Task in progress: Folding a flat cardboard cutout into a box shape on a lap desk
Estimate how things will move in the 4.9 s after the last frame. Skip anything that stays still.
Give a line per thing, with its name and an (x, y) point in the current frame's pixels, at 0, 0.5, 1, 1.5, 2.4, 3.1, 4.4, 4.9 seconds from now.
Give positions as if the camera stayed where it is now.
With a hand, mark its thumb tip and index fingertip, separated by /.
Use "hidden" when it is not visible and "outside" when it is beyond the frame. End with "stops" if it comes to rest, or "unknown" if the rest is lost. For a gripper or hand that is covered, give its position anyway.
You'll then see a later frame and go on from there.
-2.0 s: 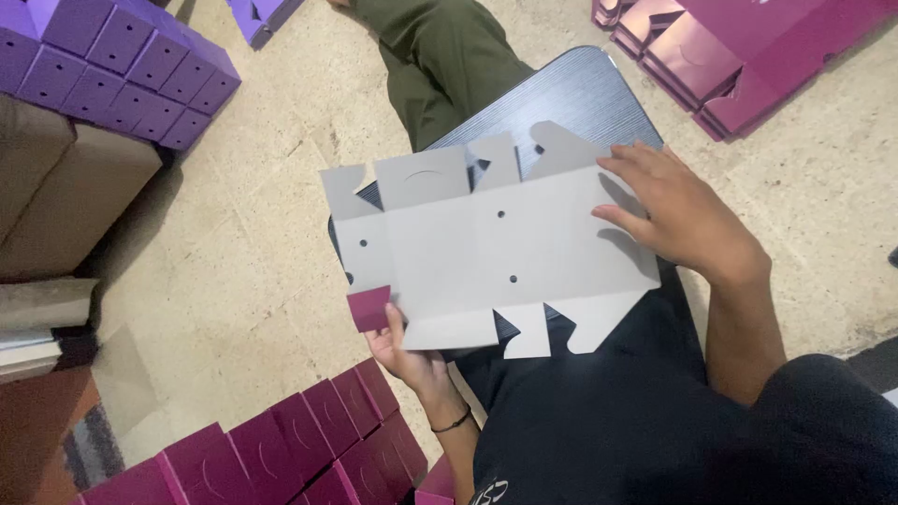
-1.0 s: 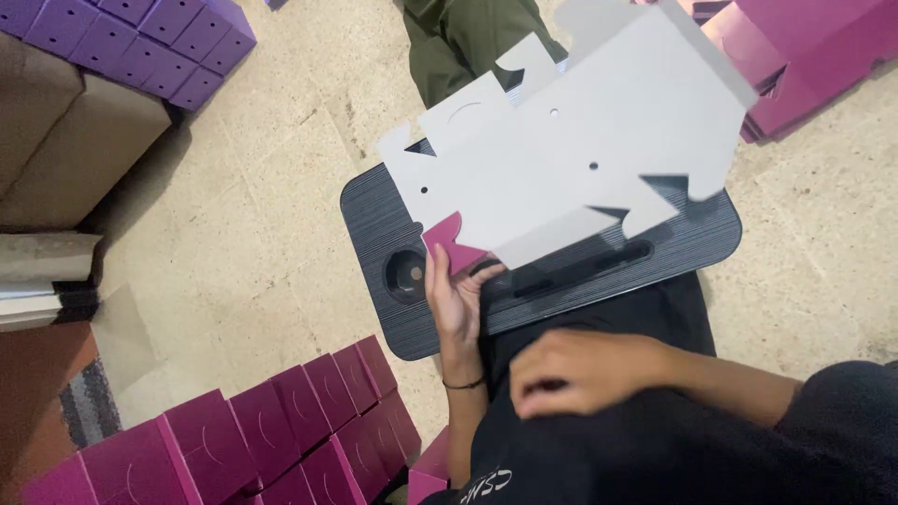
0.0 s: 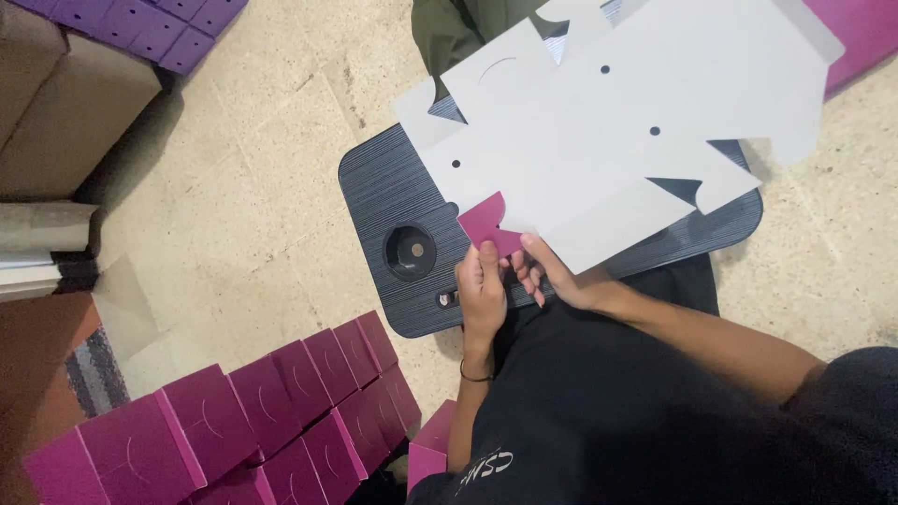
magenta and white cardboard box cutout: (603, 123) (594, 128) (553, 129) (573, 141) (548, 155) (525, 173) (501, 186) (500, 179)
left hand: (484, 243)/(501, 269) (483, 244)/(500, 266) (476, 250)/(478, 243) (464, 254)/(465, 263) (488, 267)/(507, 275) (494, 268)/(499, 248) (453, 255)/(466, 262) (492, 256)/(497, 263)
right hand: (522, 237)/(517, 270) (515, 245)/(517, 275) (510, 254)/(514, 282) (512, 265)/(518, 284) (516, 249)/(517, 289) (511, 260)/(515, 285) (512, 266)/(517, 280) (521, 239)/(514, 267)

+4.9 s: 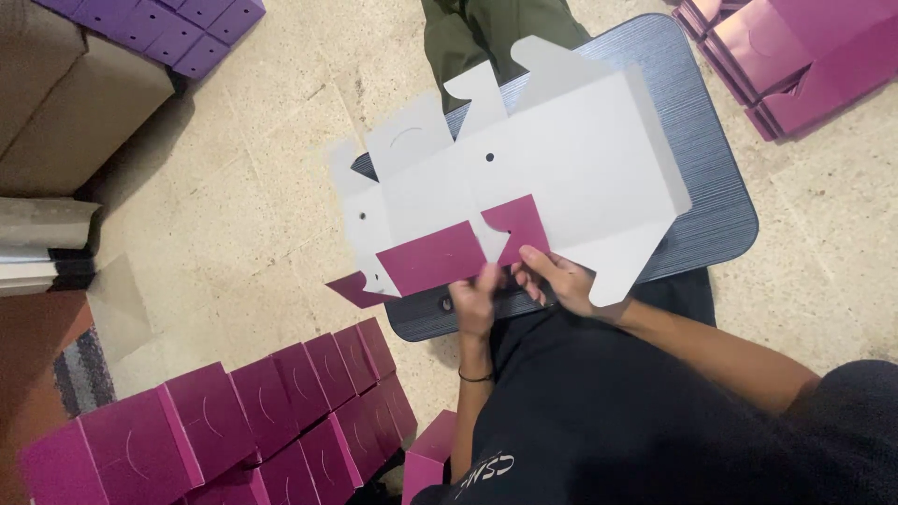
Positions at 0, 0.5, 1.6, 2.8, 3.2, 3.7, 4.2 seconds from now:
magenta and white cardboard box cutout: (505, 189) (499, 204) (470, 201) (433, 231) (437, 210) (517, 158) (492, 153)
left hand: (495, 264)/(499, 271) (501, 261)/(506, 267) (493, 271)/(487, 263) (495, 259)/(484, 248) (467, 296)/(460, 303) (508, 277)/(491, 272) (488, 251)/(486, 268)
right hand: (524, 248)/(516, 275) (518, 249)/(516, 290) (532, 252)/(522, 272) (518, 255)/(519, 287) (517, 275)/(536, 301) (527, 254)/(536, 281) (526, 236)/(521, 278)

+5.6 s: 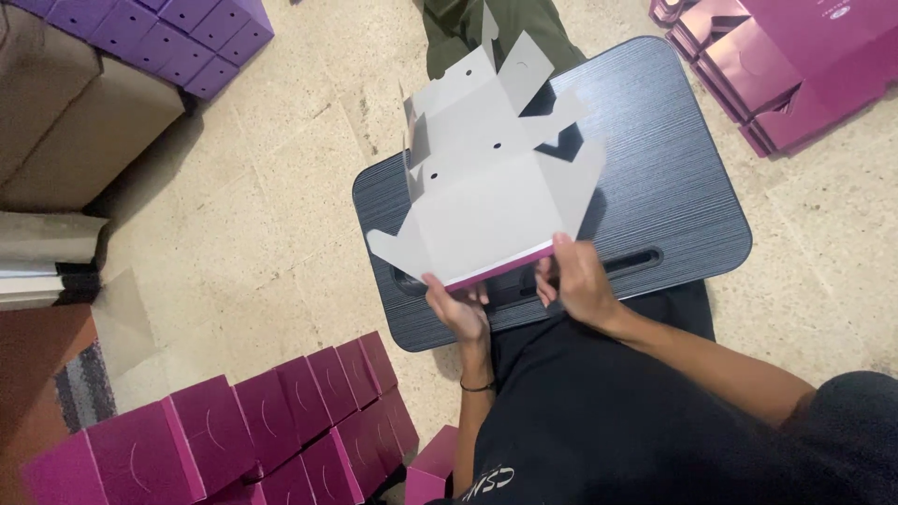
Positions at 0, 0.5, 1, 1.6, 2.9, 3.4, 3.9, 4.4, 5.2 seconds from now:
magenta and white cardboard box cutout: (484, 168) (513, 177) (532, 159) (642, 200) (609, 195) (616, 190) (562, 204) (543, 203) (528, 214)
left hand: (422, 277)/(468, 281) (454, 283)/(448, 257) (469, 269)/(477, 265) (505, 269)/(513, 280) (486, 264)/(495, 285) (468, 264)/(491, 284) (478, 269)/(493, 295) (463, 268)/(469, 289) (500, 277)/(511, 295)
right hand: (555, 234)/(545, 281) (517, 334)/(524, 322) (517, 272)/(521, 293) (519, 259)/(537, 294) (535, 254)/(509, 280) (541, 245)/(511, 270) (504, 277)/(511, 308) (533, 245)/(527, 280) (519, 261)/(520, 294)

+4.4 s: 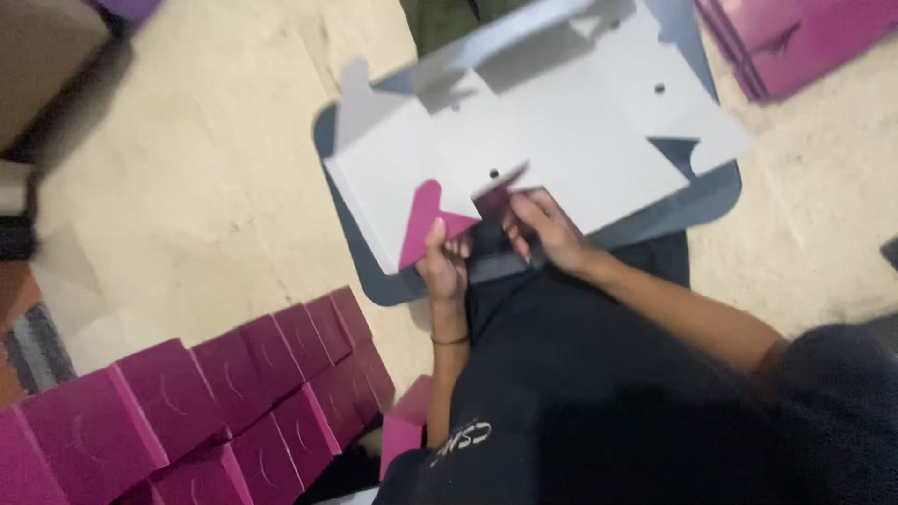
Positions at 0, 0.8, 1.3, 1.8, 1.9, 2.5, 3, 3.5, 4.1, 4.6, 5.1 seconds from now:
magenta and white cardboard box cutout: (526, 147) (509, 160) (490, 161) (493, 147) (501, 148) (483, 154) (467, 162) (453, 174) (416, 183) (416, 197) (409, 200)
left hand: (439, 220)/(446, 243) (478, 229)/(489, 248) (437, 223)/(447, 250) (448, 233)/(449, 234) (460, 230)/(466, 236) (488, 224)/(493, 243) (459, 222)/(469, 244) (469, 229)/(479, 247) (455, 223)/(459, 244) (497, 225)/(482, 225) (474, 230)/(470, 232)
right hand: (514, 194)/(507, 232) (499, 211)/(500, 247) (512, 209)/(512, 227) (512, 203)/(518, 232) (509, 209)/(512, 232) (510, 206)/(496, 240) (518, 212)/(502, 238) (517, 212)/(503, 233) (517, 222)/(504, 216) (501, 217)/(498, 246) (513, 210)/(495, 235)

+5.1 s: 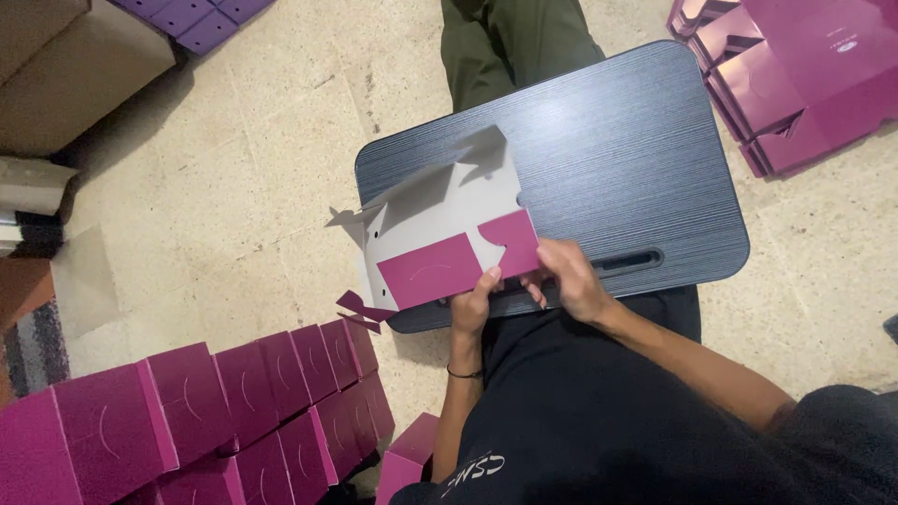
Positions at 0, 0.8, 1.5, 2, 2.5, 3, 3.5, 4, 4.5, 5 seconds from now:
magenta and white cardboard box cutout: (442, 231) (463, 238) (439, 232) (444, 233) (505, 158) (484, 173) (477, 195) (471, 194) (474, 189) (506, 189)
left hand: (498, 266)/(493, 268) (521, 306)/(506, 312) (502, 253)/(504, 292) (512, 260)/(520, 265) (503, 261)/(505, 264) (494, 240)/(475, 211) (493, 239)/(490, 231) (492, 240)/(497, 229) (490, 238)/(501, 228) (466, 242)/(477, 248)
right hand: (539, 249)/(520, 271) (583, 211)/(565, 206) (544, 234)/(554, 208) (554, 221)/(567, 223) (635, 178)/(635, 183) (590, 198)/(583, 193) (571, 204)/(576, 199) (587, 203)/(584, 199) (629, 180)/(626, 185) (793, 142)/(810, 128)

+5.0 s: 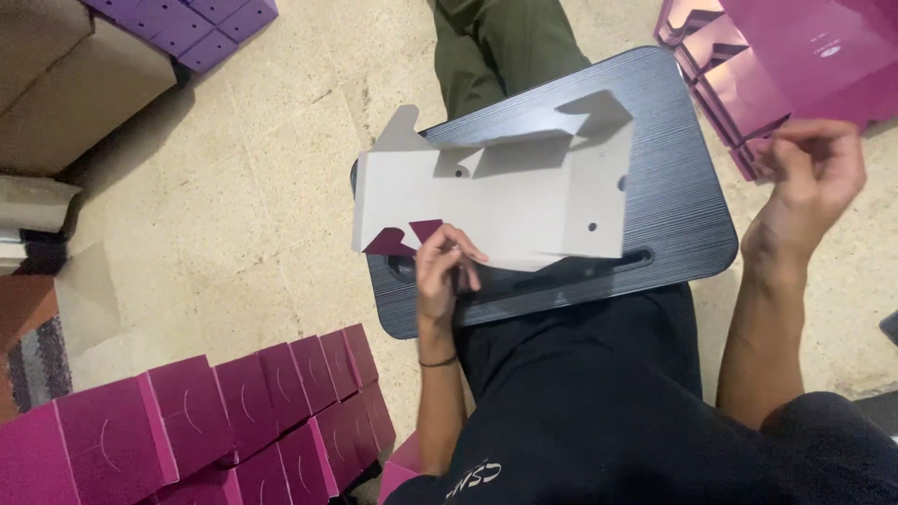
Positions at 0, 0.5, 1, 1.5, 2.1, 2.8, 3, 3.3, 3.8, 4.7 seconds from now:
magenta and white cardboard box cutout: (498, 196) (528, 260) (530, 264) (516, 248) (511, 253) (517, 275) (517, 278) (517, 281) (517, 285) (515, 273)
left hand: (460, 249)/(471, 254) (466, 290)/(472, 297) (451, 272)/(469, 251) (460, 132)/(455, 94) (462, 154)/(452, 145) (463, 149)/(457, 150) (435, 129)/(450, 142) (453, 142)/(451, 161) (469, 143)/(457, 168) (461, 133)/(446, 164)
right hand: (776, 145)/(791, 130) (617, 111)/(610, 131) (601, 116)/(581, 105) (566, 122)/(553, 97) (533, 144)/(532, 107) (518, 127)/(523, 120) (516, 117)/(520, 117) (510, 130)/(515, 112) (854, 116)/outside outside

